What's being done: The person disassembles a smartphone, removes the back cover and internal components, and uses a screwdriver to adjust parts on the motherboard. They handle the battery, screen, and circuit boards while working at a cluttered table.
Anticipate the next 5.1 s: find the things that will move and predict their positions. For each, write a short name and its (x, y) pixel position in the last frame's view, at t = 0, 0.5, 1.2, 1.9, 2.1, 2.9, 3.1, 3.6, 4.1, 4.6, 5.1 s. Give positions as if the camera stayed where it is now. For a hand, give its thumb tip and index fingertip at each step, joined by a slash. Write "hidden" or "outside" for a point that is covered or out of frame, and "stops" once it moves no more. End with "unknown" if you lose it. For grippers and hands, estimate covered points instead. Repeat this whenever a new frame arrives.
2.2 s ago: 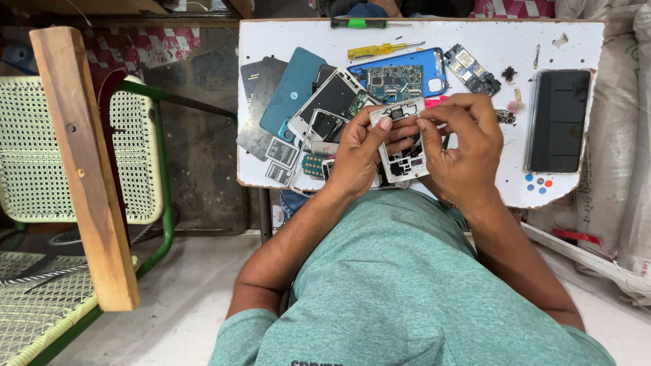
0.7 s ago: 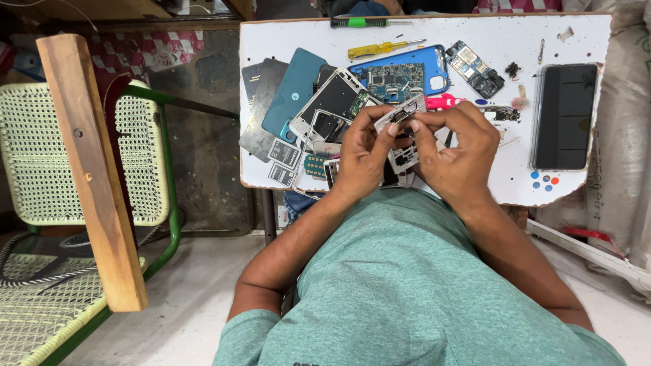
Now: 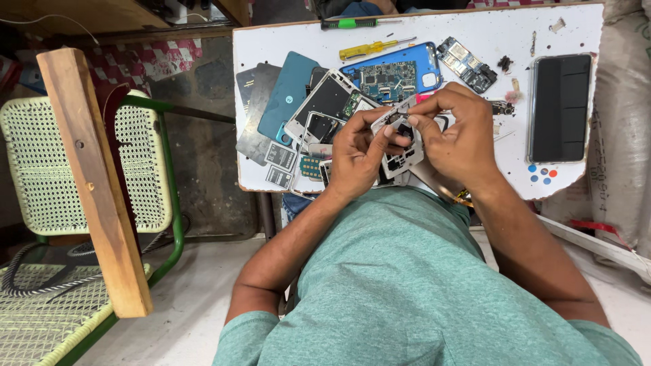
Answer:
white phone midframe: (399, 139) (398, 144) (401, 144) (405, 143) (406, 144) (403, 142) (404, 148) (390, 156) (395, 154) (400, 153) (403, 152)
left hand: (389, 128)/(393, 113) (387, 127)/(389, 113) (392, 135)/(385, 119) (393, 136)/(385, 126) (392, 136)/(393, 128) (382, 140)/(401, 121) (383, 141)/(404, 121) (387, 144)/(393, 130) (381, 145)/(394, 132) (388, 148)/(391, 141) (382, 150)/(385, 153)
right hand: (414, 117)/(415, 113) (410, 115)/(411, 116) (421, 124)/(418, 123) (430, 135)/(415, 127) (431, 135)/(416, 127) (424, 130)/(415, 125) (423, 132)/(417, 128) (415, 139)/(413, 134) (415, 141)/(416, 138) (416, 140)/(419, 137) (419, 136)/(423, 133)

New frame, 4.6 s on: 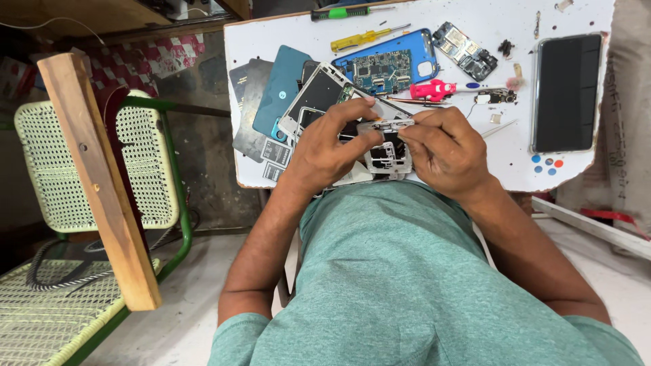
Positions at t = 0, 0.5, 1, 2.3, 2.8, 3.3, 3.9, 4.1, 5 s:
white phone midframe: (387, 147) (390, 145) (395, 136) (382, 133) stops
small silver speaker component: hidden hidden (369, 148) (355, 138) (355, 134) (354, 133) (353, 134) (356, 137) (339, 140)
left hand: (375, 142)/(376, 135) (370, 144)/(371, 147) (370, 153)/(368, 155) (348, 136)/(350, 125) (355, 143)/(352, 137) (353, 140)/(336, 114) (351, 140)/(348, 134) (350, 139)/(347, 131) (344, 145)/(341, 129)
right hand: (403, 133)/(405, 130) (406, 129)/(410, 125) (418, 109)/(427, 105) (431, 105)/(433, 101) (470, 122)/(470, 123) (474, 123)/(474, 123) (464, 113)/(463, 106) (511, 154)/(515, 141) (447, 167)/(450, 157)

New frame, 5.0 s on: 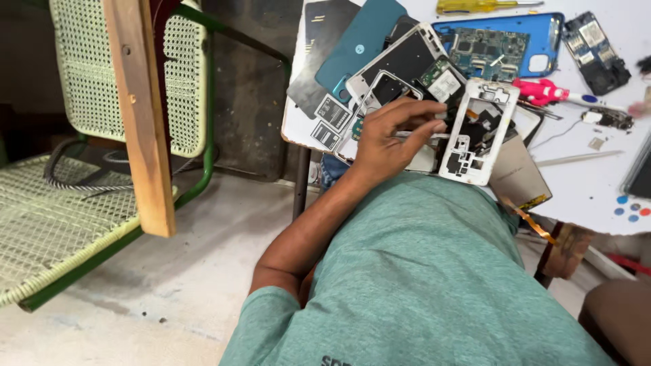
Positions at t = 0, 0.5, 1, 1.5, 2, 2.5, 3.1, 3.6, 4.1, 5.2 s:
small silver speaker component: (440, 117) (458, 124) (490, 136) (499, 133) (506, 141) (507, 139) (523, 141) (515, 133) stops
left hand: (444, 125)/(448, 106) (452, 127)/(460, 112) (476, 139)/(485, 127) (489, 140)/(497, 129) (496, 150)/(501, 134) (499, 143)/(511, 125) (514, 144)/(526, 130) (505, 139)/(515, 125) (506, 138)/(514, 124) (501, 133)/(512, 126)
right hand: (574, 190)/(589, 181) (561, 186)/(577, 180) (494, 146)/(508, 122) (499, 138)/(511, 129) (502, 143)/(514, 137) (508, 144)/(522, 137) (520, 149)/(533, 143) (515, 142)/(527, 140) (517, 145)/(529, 137) (531, 143)/(528, 125)

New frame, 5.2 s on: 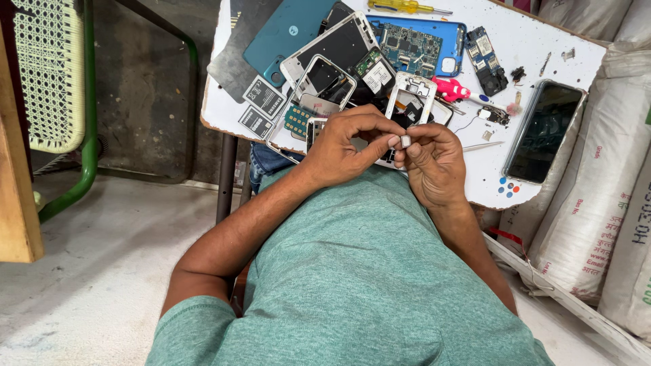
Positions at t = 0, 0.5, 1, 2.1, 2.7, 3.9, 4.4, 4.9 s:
white phone midframe: (407, 117) (407, 117) (407, 117) (397, 132) (401, 121) (398, 124) (398, 127) (396, 129)
small silver speaker component: (405, 140) (401, 140) (397, 145) (429, 101) (456, 110) stops
left hand: (394, 140)/(402, 134) (396, 141)/(398, 136) (395, 145)/(394, 139) (405, 113)/(415, 87) (405, 112)/(415, 67) (400, 112)/(410, 69) (403, 119)/(413, 73) (404, 120)/(413, 74)
right hand: (417, 147)/(413, 131) (410, 148)/(407, 132) (403, 153)/(402, 137) (429, 106)/(440, 95) (456, 114)/(467, 104) (447, 116)/(460, 107) (448, 122)/(456, 116) (459, 117)/(465, 113)

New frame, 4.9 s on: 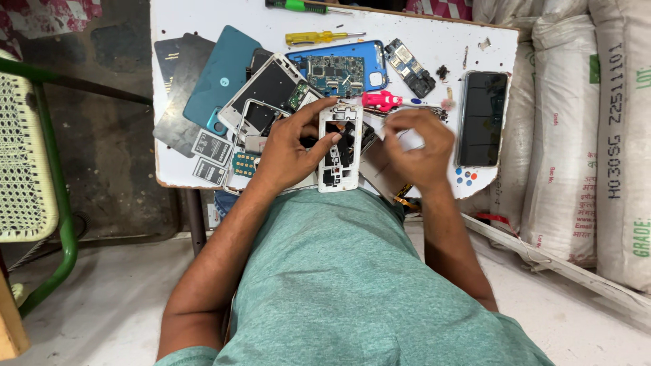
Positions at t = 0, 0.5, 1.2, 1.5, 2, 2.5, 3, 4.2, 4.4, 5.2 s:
small silver speaker component: (384, 122) (443, 81) (445, 80) (444, 80) (449, 85) (376, 132) (369, 136) (372, 128) (375, 123) (370, 127)
dark clump of tiny screws: (441, 72) (441, 72) (442, 75) (444, 76) (456, 85) (371, 133) (362, 137) (362, 132) stops
left hand: (338, 140)/(334, 97) (338, 141)/(335, 98) (336, 141)/(334, 99) (336, 141)/(334, 99) (342, 143)/(340, 104) (366, 155)/(365, 108) (366, 150)/(366, 127) (359, 138)/(366, 130) (358, 136)/(365, 128) (363, 133)/(364, 129)
right hand: (392, 125)/(394, 120) (445, 87)/(450, 81) (446, 88)/(450, 79) (445, 88)/(449, 80) (456, 95)/(462, 81) (390, 134)/(384, 120) (373, 144)/(377, 126) (381, 125)/(379, 126) (384, 121)/(383, 123) (378, 124)/(384, 126)

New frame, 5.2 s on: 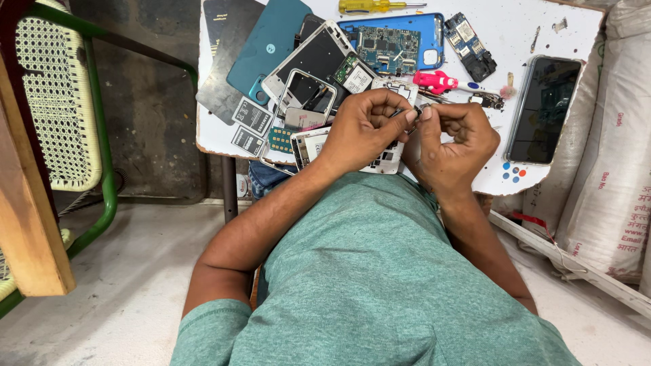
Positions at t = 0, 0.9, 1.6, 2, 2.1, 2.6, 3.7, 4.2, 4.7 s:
small silver speaker component: (418, 112) (421, 113) (430, 107) (439, 106) (442, 106) (432, 115) (406, 109) (402, 111) (402, 107)
dark clump of tiny screws: (409, 115) (413, 117) (391, 105) (379, 98) (380, 98) (380, 103) (389, 100) (390, 102) (392, 106)
left hand: (410, 117)/(410, 113) (413, 116)/(413, 110) (399, 104)/(401, 104) (374, 93)/(407, 73) (371, 91)/(411, 67) (377, 108)/(413, 62) (387, 107)/(406, 78) (394, 111)/(418, 79) (391, 121)/(420, 81)
right hand: (428, 109)/(434, 112) (431, 111)/(429, 115) (440, 104)/(440, 110) (449, 103)/(447, 108) (452, 103)/(450, 107) (438, 114)/(449, 106) (411, 111)/(417, 103) (401, 116)/(407, 113) (403, 112)/(406, 109)

